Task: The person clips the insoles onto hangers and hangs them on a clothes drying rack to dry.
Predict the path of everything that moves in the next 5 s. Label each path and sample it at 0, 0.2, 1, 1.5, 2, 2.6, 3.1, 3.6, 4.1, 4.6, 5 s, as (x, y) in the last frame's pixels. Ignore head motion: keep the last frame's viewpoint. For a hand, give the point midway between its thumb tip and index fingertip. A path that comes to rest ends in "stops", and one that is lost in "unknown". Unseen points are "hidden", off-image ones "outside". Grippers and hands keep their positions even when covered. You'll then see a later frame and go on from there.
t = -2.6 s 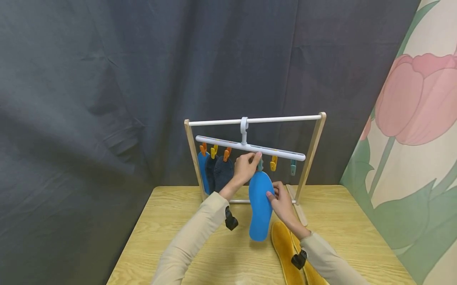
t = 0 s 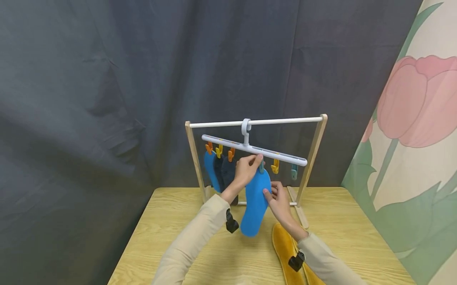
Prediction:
blue insole: (256, 202) (256, 201) (258, 199) (260, 196) stops
left hand: (268, 160) (268, 159) (267, 158) (266, 159) (264, 158) (262, 159) (270, 162) (279, 164) (283, 165) stops
right hand: (271, 188) (270, 188) (271, 193) (273, 196) (273, 197) (275, 204) (278, 218) (282, 228) (283, 233) (283, 239) (280, 239)

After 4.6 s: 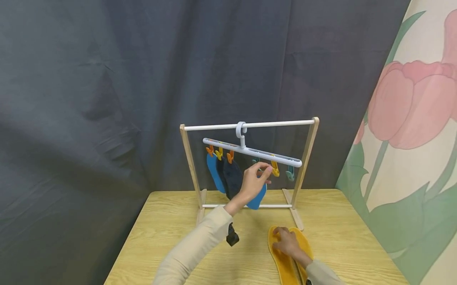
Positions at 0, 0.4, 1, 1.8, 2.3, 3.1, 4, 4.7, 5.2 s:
yellow insole: (283, 260) (283, 260) (277, 258) (276, 256) (274, 254) (272, 250) (269, 234) (267, 222) (264, 218)
right hand: (278, 241) (275, 241) (273, 242) (275, 237) (276, 234) (272, 225) (271, 209) (272, 200) (273, 197)

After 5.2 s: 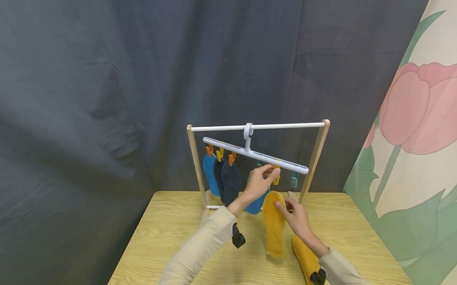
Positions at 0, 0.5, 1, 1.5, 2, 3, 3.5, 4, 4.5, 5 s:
yellow insole: (274, 224) (275, 222) (276, 222) (276, 220) (275, 219) (273, 217) (274, 217) (272, 216) (271, 212) (269, 211)
right hand: (282, 203) (284, 198) (285, 197) (285, 196) (284, 193) (282, 192) (284, 194) (284, 195) (282, 196) (281, 198)

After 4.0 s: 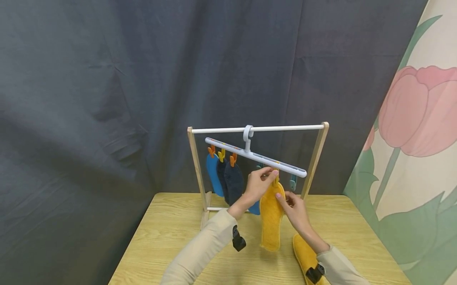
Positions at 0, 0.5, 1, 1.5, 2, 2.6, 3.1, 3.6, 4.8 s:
yellow insole: (271, 216) (267, 212) (262, 210) (262, 208) (264, 203) (268, 207) stops
left hand: (282, 171) (280, 171) (279, 172) (278, 171) (278, 172) (282, 175) (288, 177) (296, 176) (301, 178)
right hand: (283, 196) (282, 198) (280, 200) (281, 203) (282, 207) (286, 214) (298, 226) (302, 236) (307, 246)

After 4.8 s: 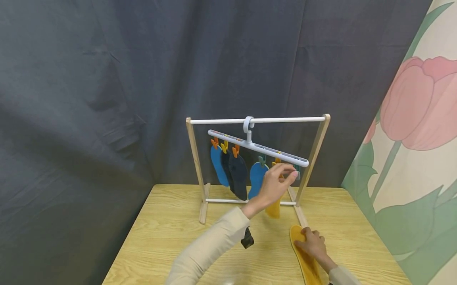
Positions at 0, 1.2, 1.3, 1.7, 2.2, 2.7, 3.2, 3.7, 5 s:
yellow insole: (307, 258) (304, 258) (303, 259) (303, 258) (303, 258) (299, 254) (297, 250) (292, 245) (289, 222)
right hand: (304, 238) (304, 236) (305, 236) (306, 236) (305, 234) (302, 229) (300, 225) (299, 220) (299, 203)

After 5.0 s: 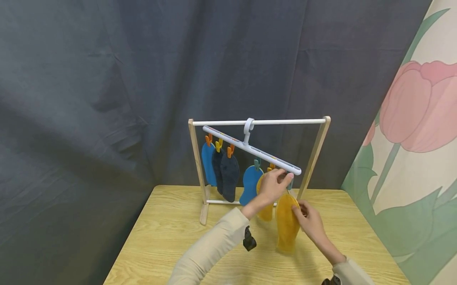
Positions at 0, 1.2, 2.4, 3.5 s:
yellow insole: (287, 222) (288, 216) (289, 213) (299, 194)
left hand: (297, 175) (297, 175) (293, 176) (268, 187)
right hand: (298, 205) (299, 196) (299, 196) (317, 185)

